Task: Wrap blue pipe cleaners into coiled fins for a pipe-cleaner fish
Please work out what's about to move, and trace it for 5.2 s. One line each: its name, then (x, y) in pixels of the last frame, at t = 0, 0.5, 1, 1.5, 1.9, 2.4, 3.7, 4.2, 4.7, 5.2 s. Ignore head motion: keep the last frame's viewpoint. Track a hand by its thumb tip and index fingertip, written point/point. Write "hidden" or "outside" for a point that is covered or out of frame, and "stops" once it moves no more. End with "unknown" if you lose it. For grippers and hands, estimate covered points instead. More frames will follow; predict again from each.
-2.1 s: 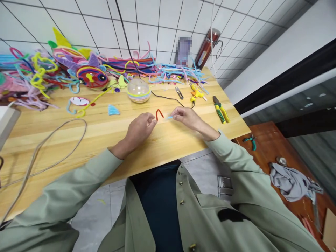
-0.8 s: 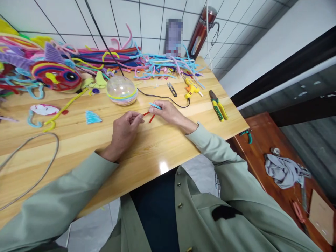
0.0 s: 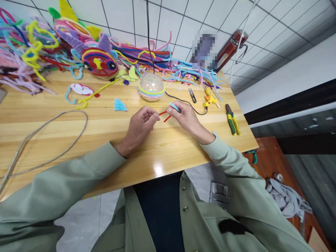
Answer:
light blue pipe cleaner: (175, 107) (160, 111) (159, 113) (160, 114) (164, 112) (167, 115) (171, 120) (171, 119) (173, 115) (181, 112)
left hand: (158, 116)/(156, 117) (157, 116)/(156, 113) (154, 115)/(153, 115) (153, 116)/(151, 117) (159, 113)/(156, 113) (163, 117)/(160, 118) (165, 118)/(161, 120) (168, 119)/(163, 120) (161, 114)/(157, 118) (157, 109)/(150, 112)
right hand: (165, 108)/(174, 114) (160, 112)/(160, 118) (159, 113)/(158, 116) (159, 114)/(156, 115) (168, 115)/(169, 120) (166, 116)/(167, 118) (168, 120)/(169, 120) (177, 121)/(175, 124) (179, 122)/(178, 120) (211, 120)/(211, 120)

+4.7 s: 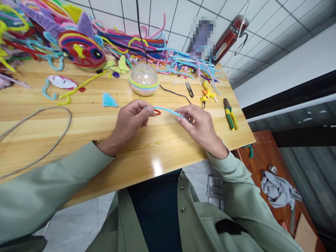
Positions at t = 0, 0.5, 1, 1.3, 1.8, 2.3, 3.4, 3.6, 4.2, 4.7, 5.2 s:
light blue pipe cleaner: (169, 111) (177, 107) (180, 115) (177, 116) (174, 113) (174, 117) (155, 111) (156, 109) (156, 111) (154, 112) (163, 104)
left hand: (155, 109)/(151, 114) (150, 103)/(143, 107) (161, 115)/(160, 119) (163, 117)/(159, 118) (156, 115)/(155, 118) (155, 118)/(155, 120) (152, 112)/(149, 116) (152, 110)/(149, 114) (159, 107)/(151, 114) (153, 103)/(149, 111) (145, 108)/(146, 112)
right hand: (175, 117)/(175, 116) (210, 115)/(210, 115) (195, 112)/(197, 105) (162, 114)/(161, 117) (163, 113)/(163, 115) (163, 116)/(162, 119) (156, 113)/(158, 117) (156, 111)/(157, 115) (156, 112)/(157, 116) (154, 111)/(155, 113) (161, 105)/(161, 106)

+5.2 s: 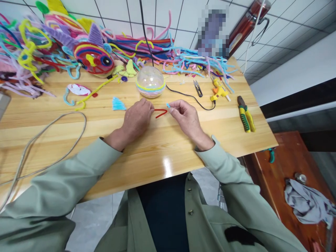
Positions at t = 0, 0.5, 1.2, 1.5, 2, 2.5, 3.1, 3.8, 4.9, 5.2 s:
bent red pipe cleaner: (163, 111) (177, 114) (177, 114) (177, 113) (178, 114) (178, 112) (176, 113) (178, 111) (176, 110) (178, 112)
light blue pipe cleaner: (169, 106) (167, 107) (163, 110) (163, 110) (164, 111) (173, 126) (175, 127) (164, 112) (178, 127) (178, 129)
left hand: (152, 110)/(152, 114) (165, 112)/(161, 115) (161, 112)/(163, 110) (160, 112)/(162, 109) (160, 115)/(164, 111) (162, 115)/(165, 115) (165, 110)/(162, 112) (170, 115)/(164, 111) (166, 114)/(161, 114) (169, 117)/(164, 117)
right hand: (166, 108)/(167, 108) (166, 110)/(165, 109) (161, 116)/(164, 113) (161, 116)/(163, 111) (162, 113)/(165, 112) (163, 112)/(167, 112) (167, 108)/(167, 107) (162, 112)/(167, 114) (165, 111)/(169, 110) (162, 113)/(169, 116)

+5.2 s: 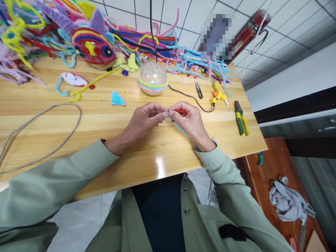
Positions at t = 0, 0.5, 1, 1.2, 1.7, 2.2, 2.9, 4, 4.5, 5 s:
bent red pipe cleaner: (181, 111) (181, 111) (180, 111) (179, 112) (172, 100) (170, 104) (171, 104) (169, 103) (170, 103) (172, 105)
light blue pipe cleaner: (180, 128) (178, 126) (177, 125) (177, 125) (169, 114) (177, 123) (175, 122) (163, 115) (176, 125) (177, 125)
left hand: (171, 115)/(165, 115) (169, 115)/(165, 117) (170, 116)/(165, 118) (169, 117)/(165, 118) (161, 109)/(158, 110) (161, 113)/(158, 114) (161, 112)/(157, 113) (158, 113)/(155, 115) (157, 113)/(154, 114) (159, 111)/(155, 114)
right hand: (165, 111)/(170, 115) (164, 111)/(170, 115) (165, 111)/(170, 115) (164, 112)/(169, 115) (168, 111)/(171, 109) (167, 104)/(172, 109) (163, 109)/(165, 114) (160, 114)/(164, 115) (165, 108)/(171, 113) (163, 112)/(168, 114)

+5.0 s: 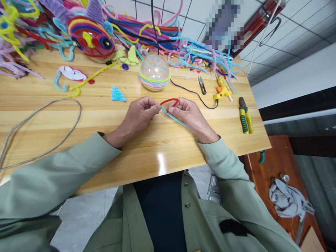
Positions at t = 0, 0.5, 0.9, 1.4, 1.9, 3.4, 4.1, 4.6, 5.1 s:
left hand: (161, 108)/(157, 111) (168, 111)/(161, 112) (169, 113)/(161, 116) (168, 115)/(161, 114) (168, 115)/(161, 114) (171, 114)/(162, 115) (174, 114)/(166, 115) (174, 113)/(163, 117) (170, 113)/(163, 117)
right hand: (165, 108)/(170, 110) (166, 106)/(172, 108) (165, 107)/(170, 108) (170, 101)/(171, 108) (171, 99)/(172, 107) (166, 108)/(170, 111) stops

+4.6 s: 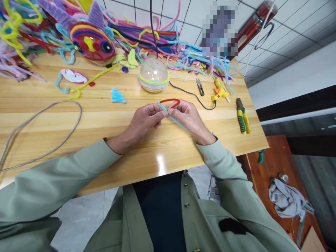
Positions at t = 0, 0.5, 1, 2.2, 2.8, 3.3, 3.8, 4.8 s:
bent red pipe cleaner: (174, 102) (173, 101) (167, 96) (172, 110) (172, 120) (175, 124) (175, 126) (174, 128)
light blue pipe cleaner: (178, 123) (178, 123) (175, 119) (177, 139) (160, 160) (153, 157) (147, 158) (166, 122)
yellow hot glue gun: (220, 90) (220, 90) (220, 90) (220, 90) (220, 87) (245, 83) (194, 106) (191, 106)
left hand: (173, 114)/(162, 118) (169, 114)/(162, 118) (163, 109)/(159, 112) (166, 119)/(160, 119) (165, 124)/(160, 126) (159, 126)/(159, 127) (155, 134)/(160, 135) (155, 134)/(165, 130)
right hand: (165, 110)/(169, 113) (166, 108)/(167, 111) (171, 118)/(172, 114) (234, 114)/(234, 111) (215, 91)/(221, 96) (232, 100)/(230, 98) (193, 122)/(196, 120) (189, 120)/(197, 125)

